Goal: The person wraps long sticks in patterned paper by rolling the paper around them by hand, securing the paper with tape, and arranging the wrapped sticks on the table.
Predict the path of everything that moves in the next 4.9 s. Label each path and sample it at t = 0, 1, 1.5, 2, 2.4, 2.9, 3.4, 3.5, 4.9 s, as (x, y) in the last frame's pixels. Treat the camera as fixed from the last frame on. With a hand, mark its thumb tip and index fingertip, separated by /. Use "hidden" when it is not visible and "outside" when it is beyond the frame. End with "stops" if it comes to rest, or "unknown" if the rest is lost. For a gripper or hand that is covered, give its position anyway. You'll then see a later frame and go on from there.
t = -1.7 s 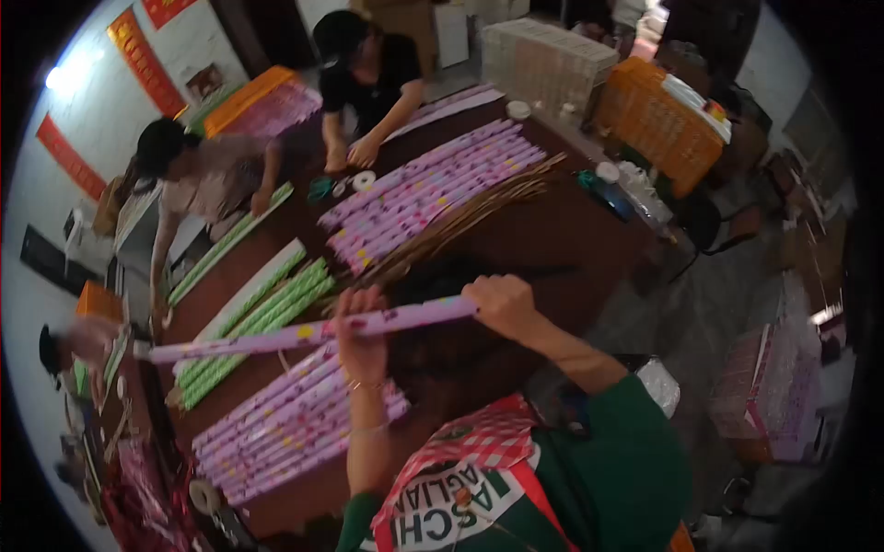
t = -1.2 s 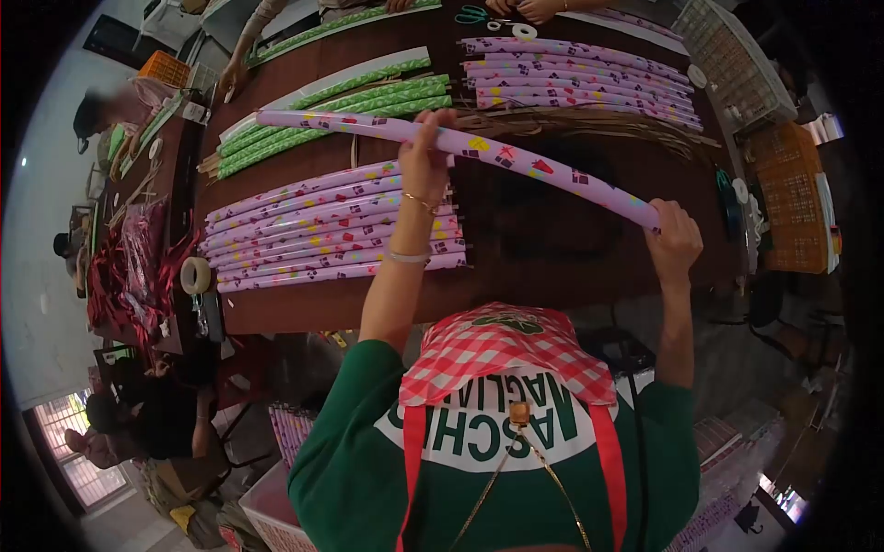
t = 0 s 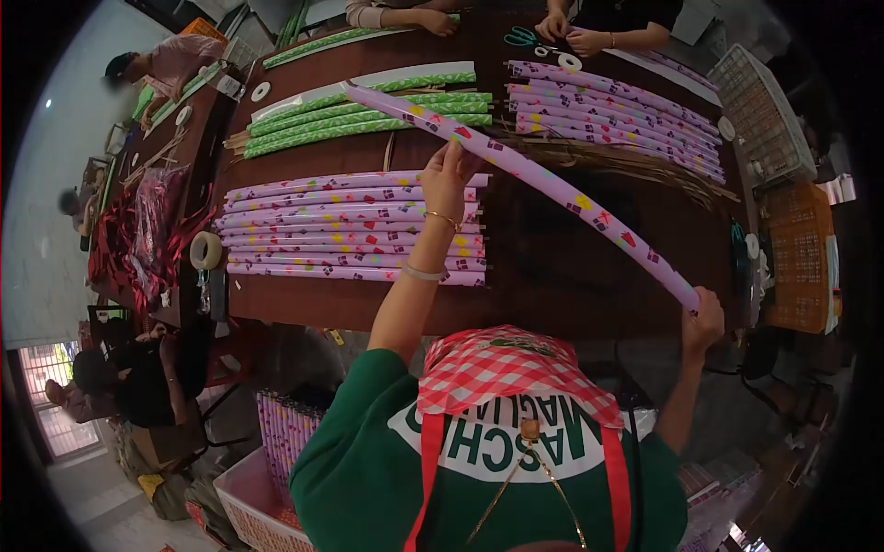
purple patterned paper-wrapped stick: (532, 172) (531, 175) (533, 178) (531, 180) (529, 186) (520, 184) (375, 198) (345, 194) (373, 204)
left hand: (452, 142)/(467, 144) (520, 158)/(538, 163) (547, 188)/(544, 160) (548, 192)/(537, 159) (512, 170)/(509, 152) (437, 145)/(446, 143) (276, 189)/(284, 181) (253, 192)/(258, 186) (303, 203)/(303, 192)
right hand: (690, 299)/(696, 287) (696, 300)/(702, 296) (707, 305)/(710, 300) (708, 305)/(711, 305) (710, 310)/(713, 310) (709, 315)/(711, 314) (572, 259)/(571, 240) (524, 233)/(524, 212) (548, 67)/(542, 82)

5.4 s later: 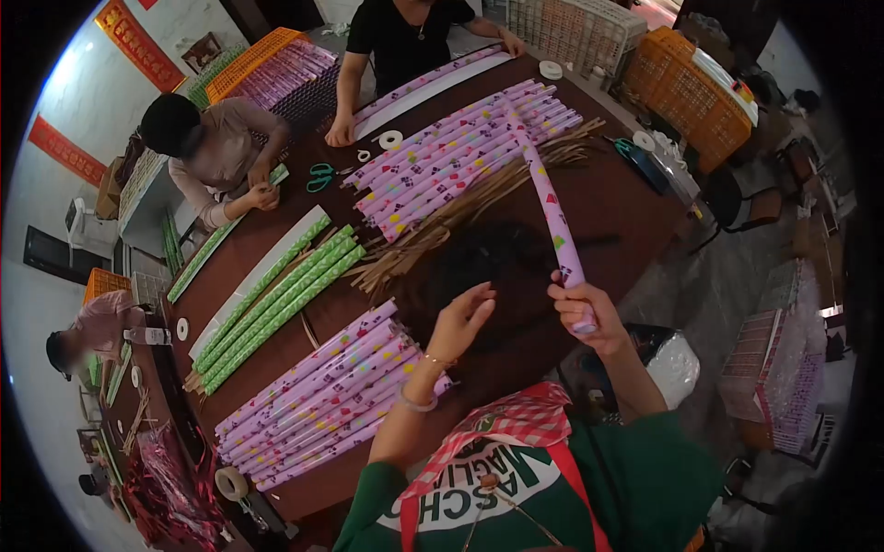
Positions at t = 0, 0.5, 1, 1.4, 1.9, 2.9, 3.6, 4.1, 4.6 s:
purple patterned paper-wrapped stick: (548, 204) (547, 219) (509, 240) (497, 260) (500, 274) (517, 281) (511, 283) (527, 276) (512, 270)
left hand: (487, 308)/(485, 287) (598, 285)/(597, 270) (545, 255)/(542, 237) (524, 264)/(516, 244) (500, 271)/(497, 258) (475, 279)/(472, 267) (469, 280)/(466, 271) (485, 273)/(477, 262) (473, 268)/(462, 258)
right hand: (564, 289)/(554, 277) (647, 378)/(625, 362) (641, 367)/(634, 348) (657, 317)/(662, 304) (620, 313)/(623, 301) (605, 298)/(604, 274) (592, 297)/(585, 277) (585, 293)/(580, 271) (586, 293)/(580, 261)

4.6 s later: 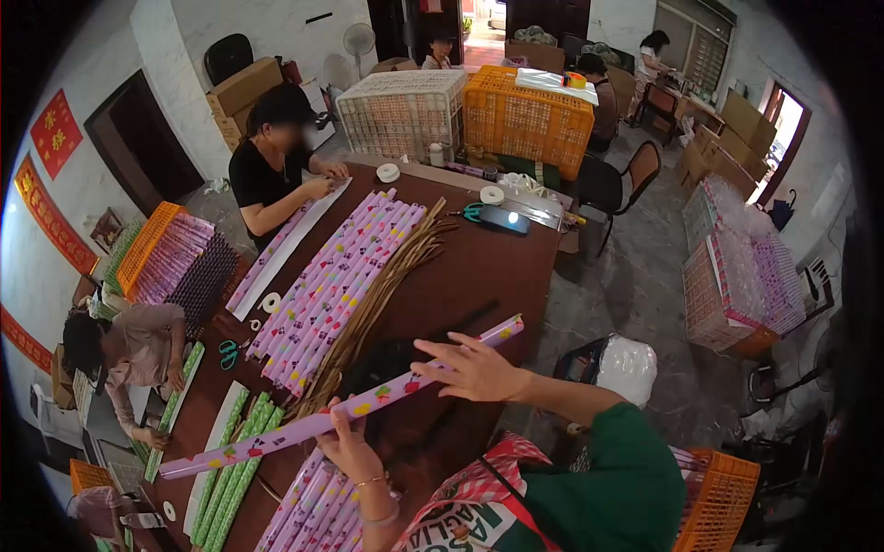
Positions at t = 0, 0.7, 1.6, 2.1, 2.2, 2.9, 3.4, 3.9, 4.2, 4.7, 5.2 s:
purple patterned paper-wrapped stick: (362, 403) (376, 399) (352, 424) (287, 517) (269, 537) (288, 529) (279, 511) hidden hidden hidden hidden
purple patterned paper-wrapped stick: hidden hidden hidden hidden hidden (300, 281) (300, 281) (299, 281) (177, 282) (295, 428) (282, 493)
left hand: (332, 413)/(327, 406) (298, 404)/(296, 399) (256, 473)/(274, 455) outside outside (271, 528)/(266, 525) (262, 504)/(254, 499) (276, 465)/(271, 457) (299, 420)/(297, 407) (268, 447)/(263, 425) (278, 491)/(277, 476)
right hand: (444, 389)/(418, 369) (513, 355)/(512, 344) (527, 332)/(517, 326) (380, 425)/(358, 422) (340, 453)/(316, 451) (293, 430)/(293, 429) (260, 342)/(256, 333) (254, 350)/(249, 346) (173, 304)/(167, 295) (372, 305)/(371, 292) (308, 424)/(296, 411)

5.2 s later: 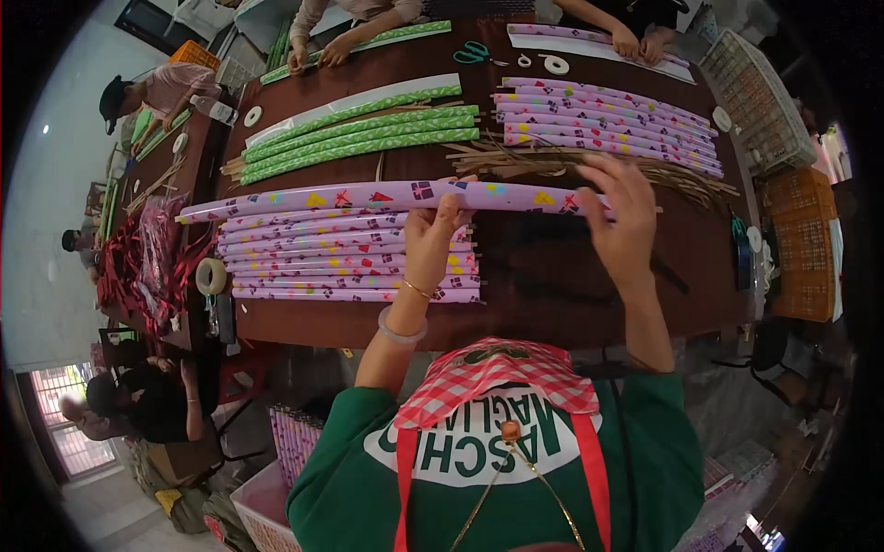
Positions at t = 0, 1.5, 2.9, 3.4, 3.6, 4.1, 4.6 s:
purple patterned paper-wrapped stick: (421, 195) (439, 183) (387, 191) (387, 188) (388, 191) (387, 200) (299, 165)
left hand: (448, 194)/(459, 181) (319, 189)/(306, 191) (348, 169)/(363, 163) (324, 185)/(376, 172) (319, 190)/(368, 173) (316, 196)/(358, 181) (318, 168)/(302, 165)
right hand: (583, 191)/(590, 170) (605, 296)/(602, 270) (599, 297)/(594, 272) (609, 299)/(604, 281) (606, 299)/(603, 283) (605, 297)/(601, 282) (466, 182)/(463, 161)

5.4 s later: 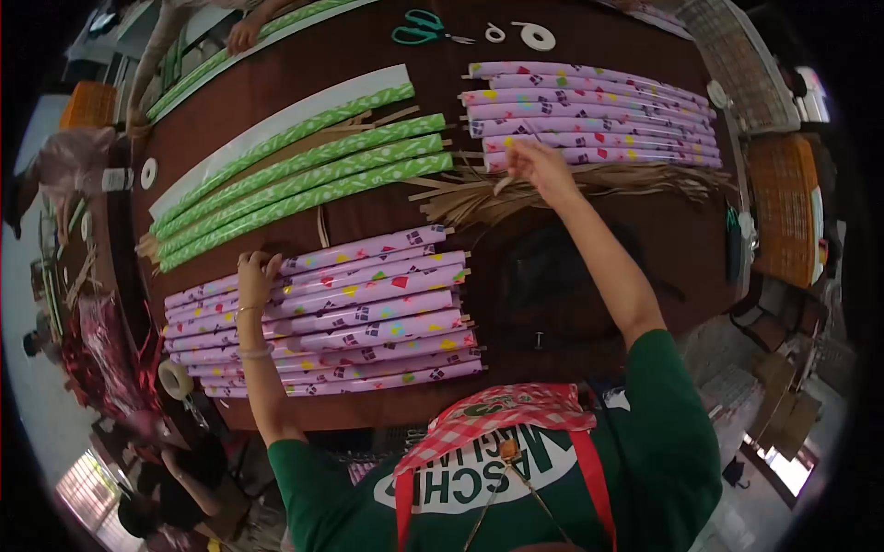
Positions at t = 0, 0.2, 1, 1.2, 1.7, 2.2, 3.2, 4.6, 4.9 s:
purple patterned paper-wrapped stick: (318, 258) (310, 258) (306, 259) (298, 259) (290, 271) stops
purple patterned paper-wrapped stick: hidden hidden (577, 103) (577, 24) (639, 507) (439, 417) (460, 381) (411, 385) (412, 371)
left hand: (277, 258)/(267, 260) (273, 259)/(268, 259) (271, 268)/(268, 255) (282, 268)/(276, 256) (578, 435)/(603, 321) (402, 453)/(428, 419) (404, 437)/(410, 399) (479, 413)/(431, 389) (364, 412)/(340, 402)
right hand: (516, 143)/(509, 151) (541, 105)/(538, 111) (524, 91)/(520, 75) (588, 60)/(577, 22) unknown

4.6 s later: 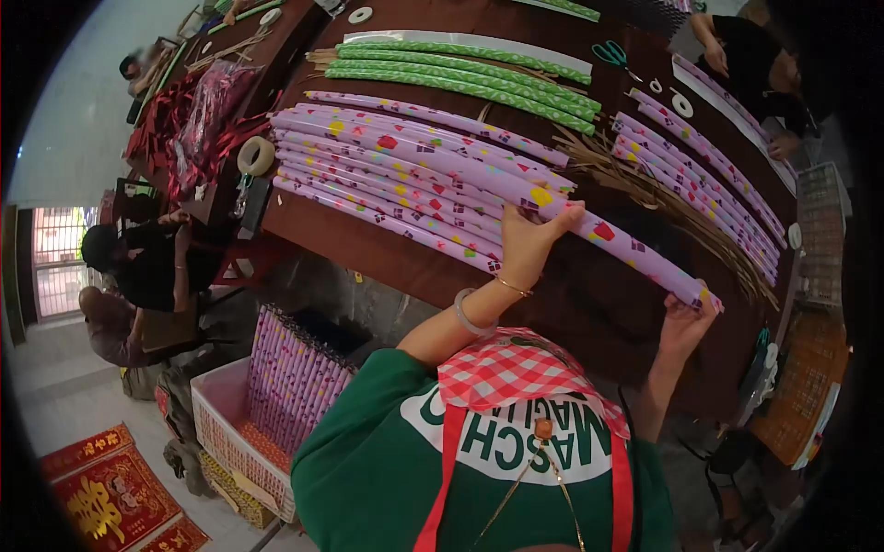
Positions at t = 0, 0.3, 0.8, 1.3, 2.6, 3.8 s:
purple patterned paper-wrapped stick: (518, 192) (526, 182) (564, 175) (442, 117) (462, 119) hidden
purple patterned paper-wrapped stick: (721, 168) (721, 168) (721, 168) (721, 168) (722, 171) (599, 215)
left hand: (573, 207)/(544, 182) (498, 153)/(477, 148) (348, 118)/(346, 116) (453, 90)/(452, 88) (439, 119)/(441, 104) (608, 264)/(621, 224)
right hand: (709, 297)/(702, 283) (735, 326)/(736, 321) (729, 327)/(749, 318) (574, 152)/(562, 154) (677, 133)/(678, 141) (632, 352)/(617, 321)

